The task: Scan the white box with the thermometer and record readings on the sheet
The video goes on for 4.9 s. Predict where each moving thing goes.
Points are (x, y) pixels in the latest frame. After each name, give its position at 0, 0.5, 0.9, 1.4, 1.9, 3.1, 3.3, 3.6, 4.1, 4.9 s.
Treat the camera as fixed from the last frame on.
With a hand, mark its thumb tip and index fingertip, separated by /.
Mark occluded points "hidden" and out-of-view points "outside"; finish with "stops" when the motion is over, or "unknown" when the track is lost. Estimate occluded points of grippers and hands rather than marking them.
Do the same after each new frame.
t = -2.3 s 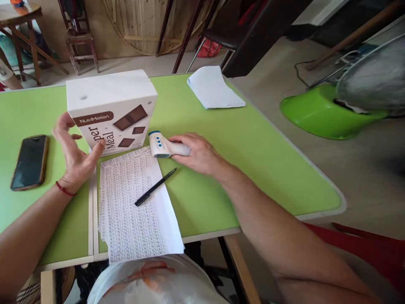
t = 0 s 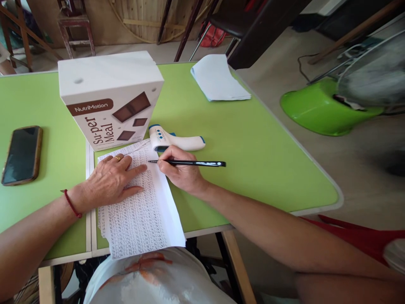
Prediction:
white NutriMotion Super Meal box: (113, 107) (113, 107) (113, 107) (113, 107) (113, 107) (113, 107) (112, 110) (111, 110) (131, 129) (134, 136)
white and blue infrared thermometer: (171, 141) (171, 141) (171, 141) (171, 141) (171, 141) (171, 141) (171, 141) (167, 141) (195, 112) (172, 155)
black pen: (188, 163) (187, 163) (188, 162) (189, 162) (189, 162) (152, 173) stops
left hand: (144, 189)/(143, 169) (144, 189)/(143, 168) (144, 189)/(143, 169) (144, 189)/(143, 169) (143, 189)/(143, 169) (96, 134)/(71, 125) (107, 134)/(90, 111) (107, 135)/(91, 115) (118, 152)/(110, 132) (125, 153)/(119, 135)
right hand: (160, 162)/(165, 167) (161, 162)/(166, 167) (161, 161)/(167, 166) (162, 161)/(167, 167) (163, 161)/(169, 167) (173, 167)/(169, 172) (173, 163)/(166, 166) (173, 149)/(166, 130) (183, 134)/(188, 121) (152, 171)/(148, 161)

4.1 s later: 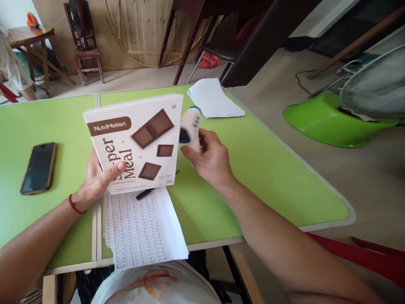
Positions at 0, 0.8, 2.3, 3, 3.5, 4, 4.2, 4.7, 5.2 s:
white NutriMotion Super Meal box: (135, 145) (139, 151) (139, 151) (139, 151) (116, 127) (120, 127) stops
white and blue infrared thermometer: (192, 131) (167, 168) (162, 170) (169, 171) (167, 153) (166, 155) stops
black pen: (149, 191) (149, 191) (149, 191) (149, 191) (149, 191) (149, 191) (157, 185) (217, 172) (186, 177)
left hand: (125, 165)/(117, 148) (130, 166)/(126, 150) (130, 167)/(123, 145) (128, 169)/(121, 148) (112, 151)/(98, 130) unknown
right hand: (183, 149)/(187, 138) (153, 182)/(150, 174) (147, 182)/(144, 173) (158, 183)/(152, 175) (169, 164)/(168, 147) (172, 163)/(166, 151) (174, 175)/(168, 177) (180, 165)/(184, 166) (160, 175)/(166, 180)

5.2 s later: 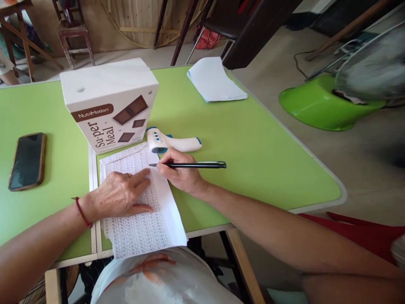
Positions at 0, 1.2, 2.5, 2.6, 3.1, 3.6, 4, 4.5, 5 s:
black pen: (189, 165) (189, 166) (191, 165) (192, 163) (191, 164) (192, 164) (197, 162) (164, 175) (152, 172)
left hand: (157, 212)/(146, 183) (156, 210)/(147, 183) (156, 209)/(146, 182) (156, 209)/(146, 183) (156, 209)/(146, 183) (156, 209)/(146, 183) (156, 209)/(146, 183) (140, 181)/(137, 179) (108, 137)/(85, 114)
right hand: (159, 164)/(165, 169) (161, 164)/(166, 170) (163, 164)/(169, 169) (163, 163)/(170, 168) (162, 163)/(169, 169) (163, 163)/(170, 168) (165, 162)/(171, 166) (176, 160)/(170, 162) (174, 157)/(167, 157)

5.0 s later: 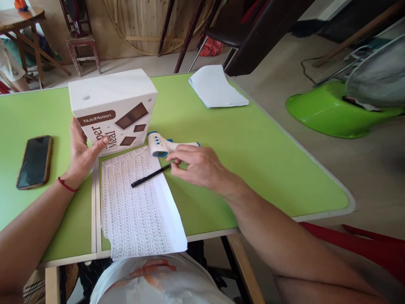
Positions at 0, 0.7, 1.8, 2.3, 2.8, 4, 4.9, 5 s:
white NutriMotion Super Meal box: (115, 118) (120, 114) (137, 141) (138, 140) (139, 140) (115, 119) (119, 116) (119, 116)
white and blue infrared thermometer: (168, 147) (206, 112) (169, 159) (167, 160) (168, 160) (167, 147) stops
black pen: (153, 175) (141, 183) (141, 183) (141, 183) (141, 183) (141, 183) (185, 137) (222, 158)
left hand: (111, 140)/(90, 119) (113, 146)/(109, 134) (129, 161)/(115, 140) (130, 161)/(118, 140) (130, 161)/(118, 141) (111, 143)/(94, 119) (153, 200)/(152, 192) (155, 203)/(150, 189)
right hand: (175, 160)/(167, 160) (189, 136)/(192, 123) (157, 180)/(149, 165) (159, 181)/(151, 170) (160, 182)/(152, 171) (170, 156)/(165, 140) (177, 159)/(180, 162) (178, 158)/(184, 159)

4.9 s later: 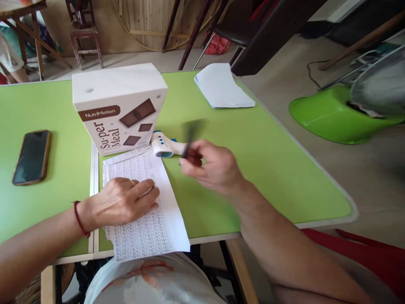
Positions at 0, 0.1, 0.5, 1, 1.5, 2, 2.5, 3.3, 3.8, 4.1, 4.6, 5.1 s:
black pen: (190, 138) (231, 162) (194, 162) (191, 172) (189, 174) (191, 173) (193, 172) (194, 173) (194, 172) (197, 171) (196, 172) (161, 180)
left hand: (152, 201)/(151, 192) (154, 204)/(149, 190) (152, 205)/(146, 187) (151, 205)/(146, 187) (150, 205)/(146, 187) (150, 205)/(146, 187) (149, 204)/(147, 186) (149, 204)/(146, 186) (149, 203)/(146, 187) (149, 204)/(146, 186) (149, 204)/(147, 186) (103, 146)/(96, 147)
right hand: (178, 160)/(181, 163) (181, 159)/(186, 160) (163, 169)/(166, 168) (163, 171)/(166, 175) (161, 171)/(165, 176) (163, 170)/(167, 175) (163, 170)/(168, 176) (165, 170)/(168, 175) (165, 169)/(170, 175) (167, 169)/(171, 174) (167, 170)/(172, 175) (176, 166)/(170, 168)

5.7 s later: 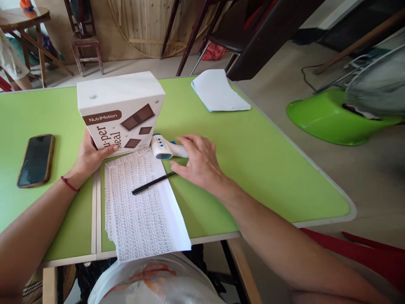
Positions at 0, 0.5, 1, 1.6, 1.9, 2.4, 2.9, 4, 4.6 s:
white NutriMotion Super Meal box: (122, 119) (119, 114) (143, 139) (143, 140) (143, 141) (143, 140) (143, 139) (113, 113) (118, 117)
white and blue infrared thermometer: (170, 149) (213, 119) (186, 152) (173, 155) (174, 157) (173, 157) (172, 157) (174, 142) (169, 148)
left hand: (120, 147)/(106, 127) (116, 143)/(102, 129) (132, 161)/(122, 143) (134, 165)/(123, 143) (135, 166)/(124, 143) (137, 166)/(132, 145) (134, 166)/(128, 143) (114, 143)/(98, 121) (110, 141)/(89, 122)
right hand: (173, 160)/(173, 143) (192, 146)/(202, 128) (167, 176)/(160, 155) (156, 171)/(153, 163) (157, 172)/(155, 168) (154, 173)/(153, 169) (148, 181)/(153, 173) (177, 156)/(172, 137) (177, 156)/(168, 147)

